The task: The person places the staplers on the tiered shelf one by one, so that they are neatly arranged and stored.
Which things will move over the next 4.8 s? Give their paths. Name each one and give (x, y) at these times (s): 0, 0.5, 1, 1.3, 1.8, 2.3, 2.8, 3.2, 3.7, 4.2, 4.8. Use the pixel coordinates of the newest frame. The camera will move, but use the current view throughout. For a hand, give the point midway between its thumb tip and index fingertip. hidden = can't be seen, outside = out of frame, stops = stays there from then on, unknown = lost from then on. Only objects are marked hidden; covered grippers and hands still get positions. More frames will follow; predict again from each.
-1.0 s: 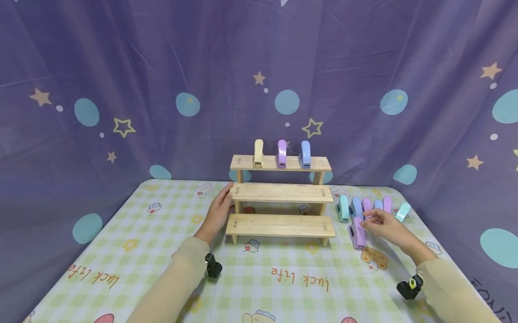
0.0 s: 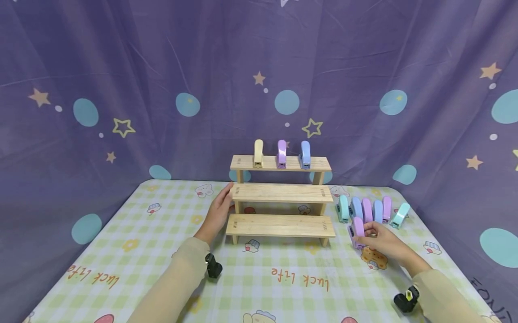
purple stapler: (357, 233) (357, 233) (359, 225) (360, 215) (353, 199) (325, 194) (294, 193) (274, 189) (254, 186) (246, 184) (244, 184)
right hand: (352, 235) (352, 235) (353, 227) (353, 218) (346, 203) (321, 197) (290, 195) (270, 193) (248, 188) (239, 186) (237, 185)

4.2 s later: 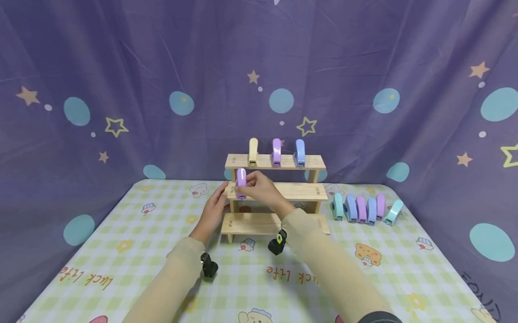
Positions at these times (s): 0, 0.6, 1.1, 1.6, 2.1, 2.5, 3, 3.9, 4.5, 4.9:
right hand: (234, 185) (232, 184) (233, 183) (241, 185) (261, 187) (288, 188) (319, 187) (335, 200) (333, 204) (331, 205)

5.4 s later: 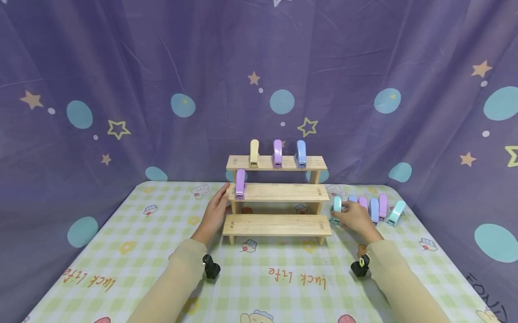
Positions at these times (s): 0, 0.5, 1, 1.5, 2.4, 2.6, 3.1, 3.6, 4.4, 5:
mint green stapler: (336, 211) (336, 212) (337, 210) (342, 198) (328, 187) (319, 187) (294, 186) (275, 185) (266, 185) (265, 183)
right hand: (330, 208) (330, 210) (333, 207) (337, 196) (324, 186) (316, 186) (290, 185) (270, 184) (259, 184) (258, 183)

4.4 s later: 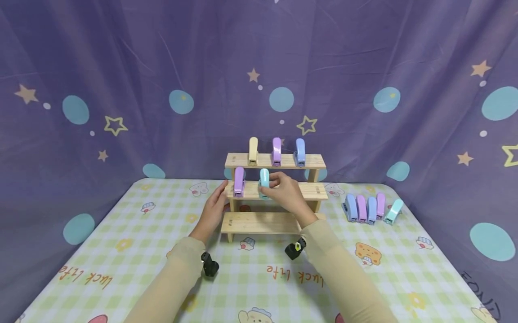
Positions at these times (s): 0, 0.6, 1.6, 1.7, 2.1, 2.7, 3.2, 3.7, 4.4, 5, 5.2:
right hand: (258, 182) (256, 181) (264, 181) (267, 182) (285, 184) (317, 188) (353, 191) (385, 200) (391, 208) stops

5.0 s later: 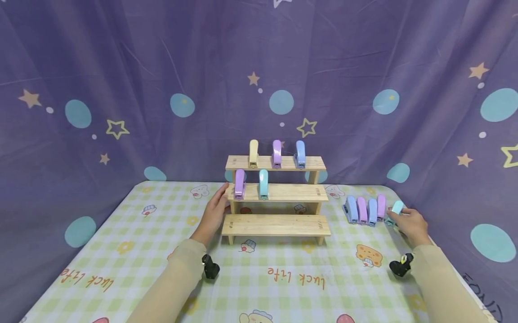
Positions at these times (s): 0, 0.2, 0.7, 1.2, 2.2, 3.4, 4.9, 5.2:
mint green stapler: (394, 214) (394, 213) (396, 214) (399, 208) (360, 191) (296, 185) (288, 183) (288, 183)
right hand: (389, 212) (389, 212) (392, 212) (394, 206) (354, 190) (291, 184) (282, 182) (285, 182)

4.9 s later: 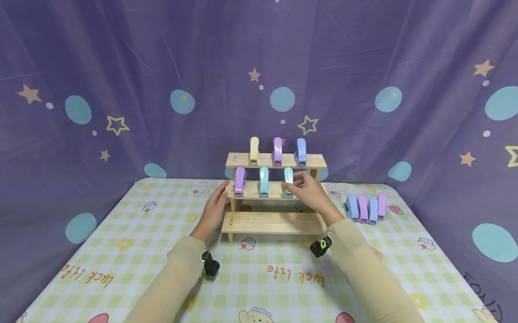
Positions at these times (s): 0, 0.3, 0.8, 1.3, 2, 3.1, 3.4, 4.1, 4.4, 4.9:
right hand: (283, 180) (285, 180) (301, 184) (329, 187) (375, 195) (377, 205) (377, 205) (380, 206) (385, 203) (386, 196)

